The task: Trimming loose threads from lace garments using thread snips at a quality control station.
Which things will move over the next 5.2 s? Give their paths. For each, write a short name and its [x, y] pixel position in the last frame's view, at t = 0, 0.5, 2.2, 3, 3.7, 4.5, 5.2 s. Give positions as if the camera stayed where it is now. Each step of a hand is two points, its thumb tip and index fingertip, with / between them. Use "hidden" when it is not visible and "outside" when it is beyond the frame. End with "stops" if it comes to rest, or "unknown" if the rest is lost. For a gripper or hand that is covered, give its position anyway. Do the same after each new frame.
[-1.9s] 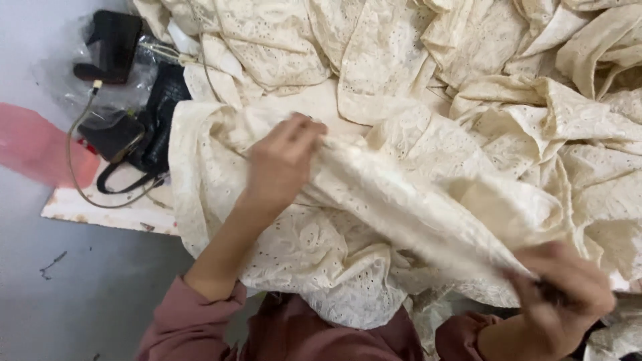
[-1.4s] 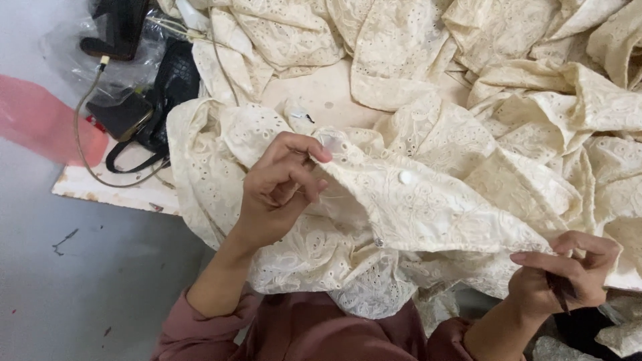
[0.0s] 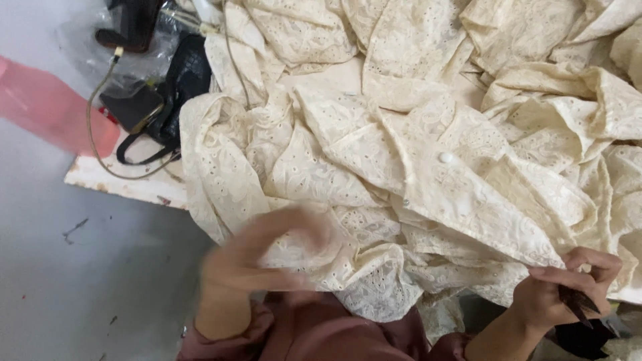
cream eyelet lace garment: [356, 191] [371, 196] [452, 190] [409, 183] [392, 86] [362, 153] [389, 156]
black thread snips: [578, 302] [592, 206] hidden [543, 194] outside [504, 133] [614, 199]
left hand: [319, 270]/[323, 236] [331, 33]/[301, 87] [350, 73]/[339, 55] [379, 144]/[364, 76] outside [326, 198]/[330, 159] [351, 183]/[348, 173]
right hand: [562, 267]/[536, 268] [551, 198]/[565, 181] outside [514, 179]/[534, 155] outside [479, 122]/[489, 120] [627, 178]/[629, 192]

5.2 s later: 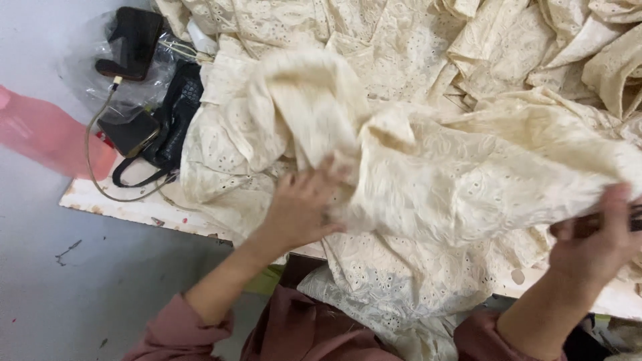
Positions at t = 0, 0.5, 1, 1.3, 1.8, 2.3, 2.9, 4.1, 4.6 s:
cream eyelet lace garment: [376, 180] [396, 148] [371, 150] [362, 149] [360, 148] [361, 129] [363, 137] [373, 147] [376, 144]
black thread snips: [592, 221] [547, 231] [505, 240] [533, 245] [536, 209] [543, 226] [504, 276] [504, 326] [509, 279]
left hand: [339, 209]/[337, 198] [311, 5]/[317, 12] [333, 194]/[311, 163] [270, 208]/[267, 205] [353, 177]/[352, 152] [411, 204]/[403, 190] [372, 194]/[358, 216] [447, 257]/[421, 296] [451, 262]/[468, 257]

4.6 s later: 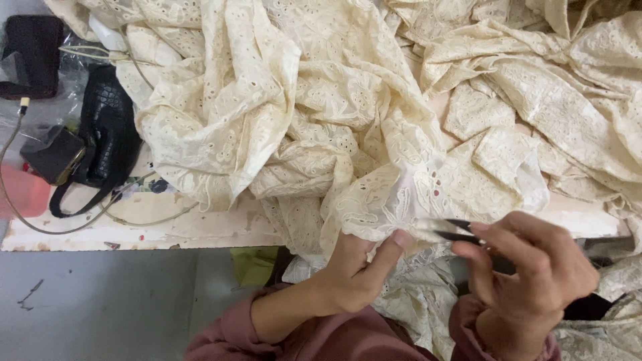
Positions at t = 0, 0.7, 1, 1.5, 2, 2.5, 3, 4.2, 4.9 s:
black thread snips: [466, 234] [454, 239] [443, 235] [429, 237] [490, 234] [470, 268] hidden hidden [454, 231]
left hand: [401, 231]/[421, 221] [391, 226]/[403, 191] [393, 229]/[408, 196] [396, 231]/[413, 201] [405, 236]/[387, 195] [401, 223]/[409, 228] [392, 223]/[390, 222] [378, 204]/[352, 225] [384, 217]/[362, 223]
right hand: [454, 243]/[486, 223] [435, 246]/[464, 237] [436, 247]/[458, 230] [427, 244]/[444, 235] [454, 224]/[445, 228] [424, 240]/[435, 216] [486, 294]/[506, 271] [438, 277]/[448, 256] [443, 240]/[469, 217]

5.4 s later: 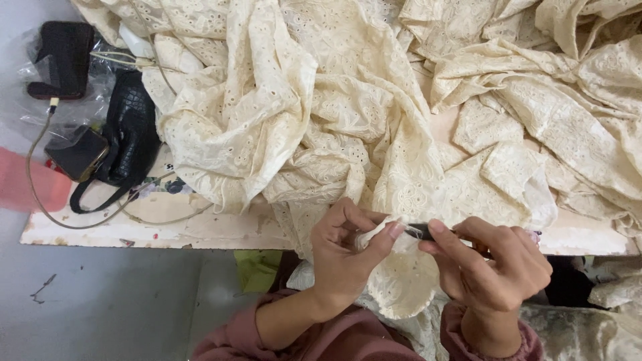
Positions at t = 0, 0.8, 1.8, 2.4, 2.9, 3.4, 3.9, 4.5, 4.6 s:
black thread snips: [429, 234] [453, 268] [500, 242] [430, 223] [538, 207] [487, 240] [497, 259] [545, 233] [524, 236]
left hand: [399, 228]/[373, 234] [395, 220]/[374, 233] [411, 225]/[436, 202] [413, 225]/[438, 194] [397, 220]/[394, 152] [411, 231]/[414, 242] [415, 226]/[387, 253] [363, 196]/[361, 214] [347, 187]/[364, 190]
right hand: [423, 239]/[434, 224] [427, 270]/[451, 236] [466, 239]/[489, 193] [420, 225]/[431, 218] [504, 186]/[494, 201] [455, 224]/[452, 217] [476, 256]/[475, 221] [503, 232]/[514, 227] [501, 238]/[508, 240]

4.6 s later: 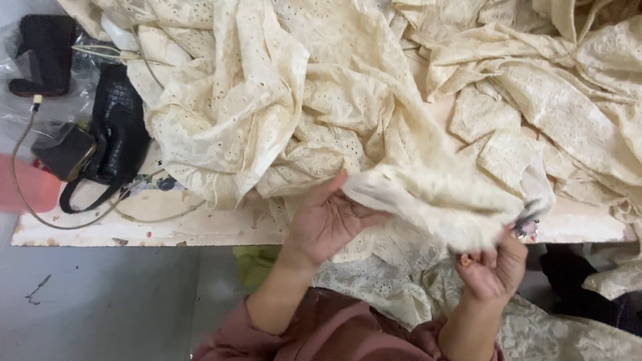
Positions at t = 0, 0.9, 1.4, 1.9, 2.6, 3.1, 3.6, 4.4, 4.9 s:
cream eyelet lace garment: [308, 120] [304, 120] [306, 123] [307, 126] [309, 121] [308, 130] [283, 118] [295, 121] [291, 132]
black thread snips: [524, 221] [530, 266] [533, 292] [545, 289] [560, 209] [572, 226] [406, 241] [373, 195] [375, 213]
left hand: [343, 176]/[361, 179] [339, 211]/[340, 222] [335, 226]/[345, 238] [326, 200]/[328, 204] [426, 200]/[432, 193] [369, 230]/[350, 188] [282, 195]/[279, 178] [298, 209]/[303, 207] [335, 233]/[324, 217]
right hand: [501, 224]/[507, 225] [520, 246]/[497, 242] [529, 255]/[558, 269] [517, 251]/[542, 261] [493, 200]/[522, 156] [606, 192]/[583, 213] [377, 237]/[389, 197] [361, 200]/[354, 183] [358, 205]/[353, 188]

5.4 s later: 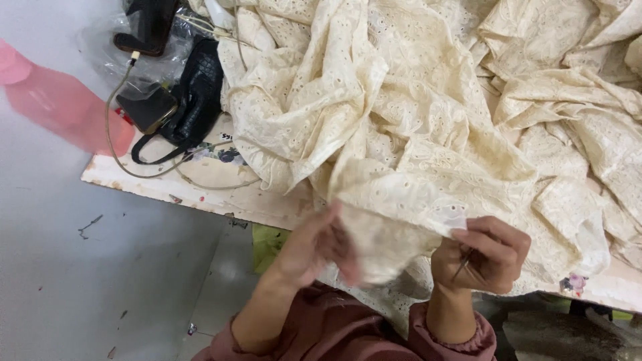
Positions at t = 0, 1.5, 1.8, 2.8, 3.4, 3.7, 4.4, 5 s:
black thread snips: [464, 264] [449, 259] [449, 260] [484, 253] [491, 248] [560, 329] [472, 254] [463, 286]
left hand: [338, 207]/[359, 235] [398, 252]/[396, 246] [394, 261]/[397, 247] [414, 240]/[418, 206] [438, 270]/[426, 259] [429, 250]/[411, 258] [422, 257]/[429, 242] [423, 259]/[433, 248]
right hand: [478, 224]/[462, 234] [447, 270]/[465, 254] [446, 266]/[470, 258] [445, 245]/[437, 242] [442, 230]/[442, 233] [537, 309]/[542, 313] [462, 262]/[485, 244] [457, 291]/[471, 273]

